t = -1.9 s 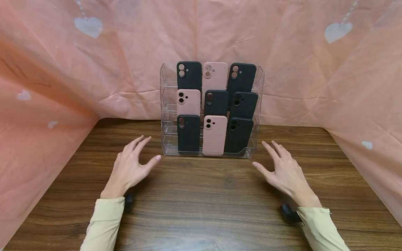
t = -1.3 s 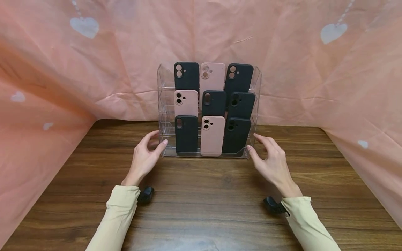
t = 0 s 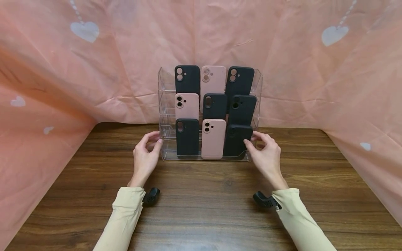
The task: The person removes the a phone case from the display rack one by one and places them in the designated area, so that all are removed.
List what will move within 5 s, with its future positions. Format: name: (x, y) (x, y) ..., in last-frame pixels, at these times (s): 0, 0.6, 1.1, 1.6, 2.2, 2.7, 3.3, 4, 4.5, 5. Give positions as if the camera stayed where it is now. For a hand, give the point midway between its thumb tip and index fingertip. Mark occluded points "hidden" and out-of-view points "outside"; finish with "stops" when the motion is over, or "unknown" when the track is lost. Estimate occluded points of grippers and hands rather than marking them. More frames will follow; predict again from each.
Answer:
black phone case: (238, 141) (239, 141) (241, 135) (230, 149) (214, 175) (207, 184) (202, 189) (194, 185) stops
right hand: (252, 137) (254, 136) (258, 131) (248, 140) (228, 159) (217, 168) (211, 174) (204, 173) stops

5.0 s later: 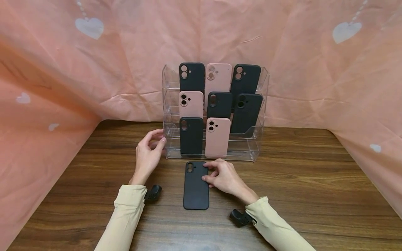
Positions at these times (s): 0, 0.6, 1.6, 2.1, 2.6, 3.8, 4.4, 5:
pink phone case: (217, 138) (217, 138) (217, 138) (217, 138) (217, 139) (224, 140) (227, 154) (227, 168)
right hand: (206, 172) (209, 167) (233, 138) (232, 136) (231, 138) (240, 139) (242, 149) (241, 159)

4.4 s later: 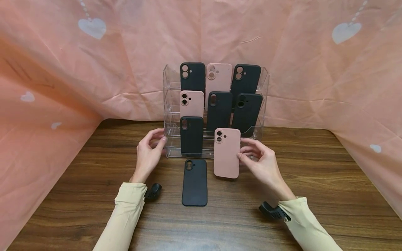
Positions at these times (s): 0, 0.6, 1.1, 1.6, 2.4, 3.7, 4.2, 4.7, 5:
pink phone case: (227, 153) (226, 167) (224, 176) (222, 181) stops
right hand: (242, 148) (241, 158) (238, 165) (234, 173) (230, 175) (229, 153) (222, 145) (217, 141) (213, 140)

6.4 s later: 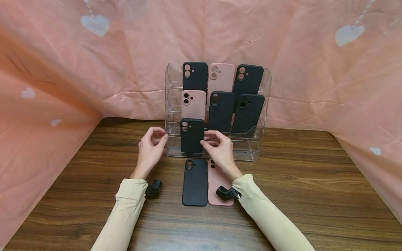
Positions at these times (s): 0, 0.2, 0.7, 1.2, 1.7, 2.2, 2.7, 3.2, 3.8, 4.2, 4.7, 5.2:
black phone case: (192, 136) (193, 136) (196, 135) (201, 134) (207, 137) (217, 143) (226, 148) (234, 156) (244, 165) (249, 174) (247, 181) (245, 183)
right hand: (206, 138) (206, 138) (210, 137) (216, 136) (223, 140) (232, 143) (242, 147) (251, 153) (260, 160) (263, 166) (260, 175) (255, 177)

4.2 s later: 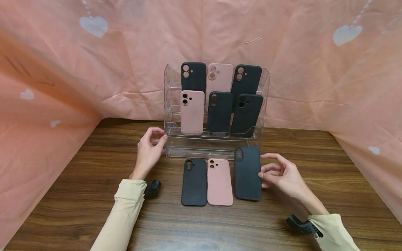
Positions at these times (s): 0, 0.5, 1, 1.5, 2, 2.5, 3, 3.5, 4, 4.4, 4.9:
black phone case: (247, 174) (246, 181) (244, 182) stops
right hand: (262, 166) (259, 174) (255, 177) (250, 178) (252, 173) (257, 160) (263, 139) (264, 119) (261, 113) (261, 109) (261, 109)

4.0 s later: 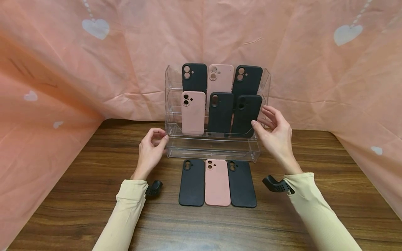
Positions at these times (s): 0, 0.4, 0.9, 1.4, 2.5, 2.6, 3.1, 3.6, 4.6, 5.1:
black phone case: (246, 115) (245, 115) (244, 117) (243, 113) (264, 110) (266, 112) (272, 124) (277, 135) (279, 164) (278, 178)
right hand: (262, 114) (262, 109) (261, 109) (260, 105) (283, 105) (285, 107) (291, 120) (297, 130) (296, 154) (292, 162)

